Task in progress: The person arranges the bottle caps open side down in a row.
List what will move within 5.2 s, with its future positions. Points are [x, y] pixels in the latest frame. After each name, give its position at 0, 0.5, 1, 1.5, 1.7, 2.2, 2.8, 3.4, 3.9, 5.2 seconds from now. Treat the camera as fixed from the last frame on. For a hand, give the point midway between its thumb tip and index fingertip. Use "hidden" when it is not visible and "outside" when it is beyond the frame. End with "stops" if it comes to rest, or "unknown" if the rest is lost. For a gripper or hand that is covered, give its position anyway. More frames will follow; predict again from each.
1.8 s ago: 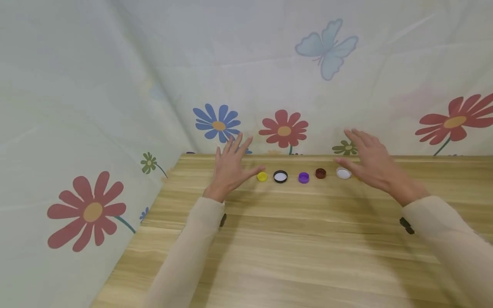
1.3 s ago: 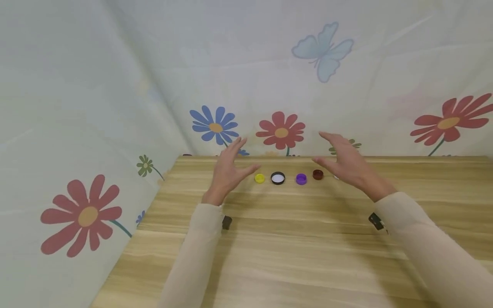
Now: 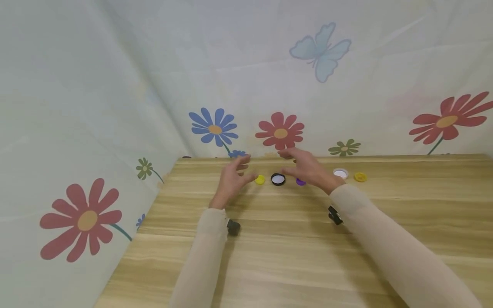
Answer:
left hand: [249, 166] [250, 170] [251, 175] [252, 179] [253, 180] [252, 180] [251, 177] [252, 177] stops
right hand: [274, 161] [267, 166] [263, 173] [258, 176] [257, 177] [255, 178] [254, 175] [256, 174] [259, 176] [259, 179]

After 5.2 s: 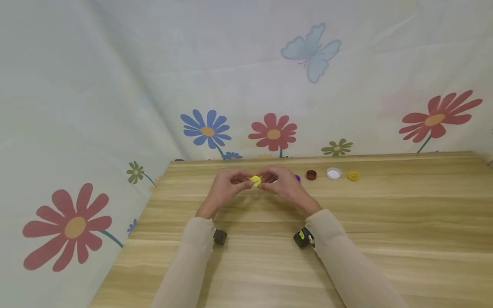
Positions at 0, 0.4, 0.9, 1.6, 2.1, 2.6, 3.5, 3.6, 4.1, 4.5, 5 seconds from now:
small yellow bottle cap: [255, 181] [255, 182] [255, 187] [256, 195] [255, 197] stops
left hand: [249, 180] [250, 184] [251, 187] [250, 194] [250, 197] [250, 198] [251, 200] [251, 200] [252, 186] [255, 175] [259, 173]
right hand: [253, 180] [253, 184] [253, 188] [254, 194] [254, 197] [255, 198] [255, 198] [255, 198] [260, 187] [267, 176] [270, 176]

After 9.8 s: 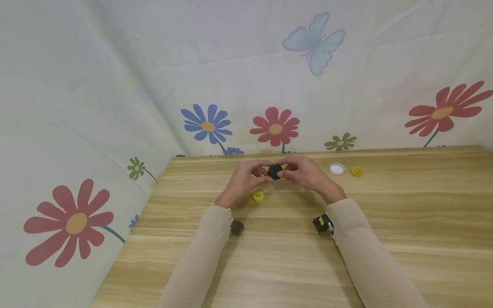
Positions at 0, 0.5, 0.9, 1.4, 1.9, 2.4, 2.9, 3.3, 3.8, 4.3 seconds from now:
black bottle cap with white liner: [275, 171] [275, 173] [275, 177] [275, 181] [275, 184] [274, 188] [275, 190] stops
left hand: [267, 172] [268, 174] [268, 179] [268, 182] [268, 185] [268, 188] [268, 190] stops
right hand: [272, 170] [272, 174] [273, 178] [273, 182] [273, 186] [273, 188] [273, 191] stops

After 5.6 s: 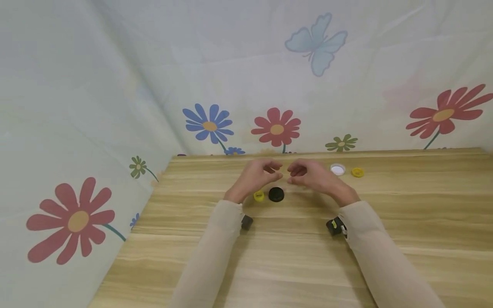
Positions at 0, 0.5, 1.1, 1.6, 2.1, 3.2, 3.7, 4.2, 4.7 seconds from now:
left hand: [276, 170] [283, 166] [284, 169] [287, 173] [287, 176] [288, 174] stops
right hand: [282, 175] [291, 170] [294, 172] [293, 175] [292, 178] [293, 173] [295, 174] [293, 172] [294, 170]

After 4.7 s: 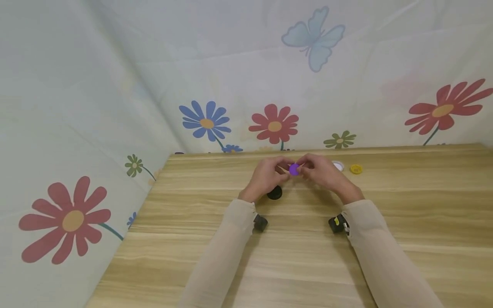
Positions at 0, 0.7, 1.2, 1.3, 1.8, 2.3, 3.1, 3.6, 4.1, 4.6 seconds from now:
purple bottle cap: [294, 169] [293, 172] [295, 176] [295, 176] [295, 182] [296, 185] [295, 188] stops
left hand: [287, 169] [287, 173] [288, 176] [288, 177] [289, 183] [289, 185] [289, 188] [289, 188] [289, 188] [290, 176]
right hand: [292, 167] [291, 174] [291, 177] [291, 178] [292, 184] [292, 186] [292, 189] [293, 189] [292, 190] [294, 175]

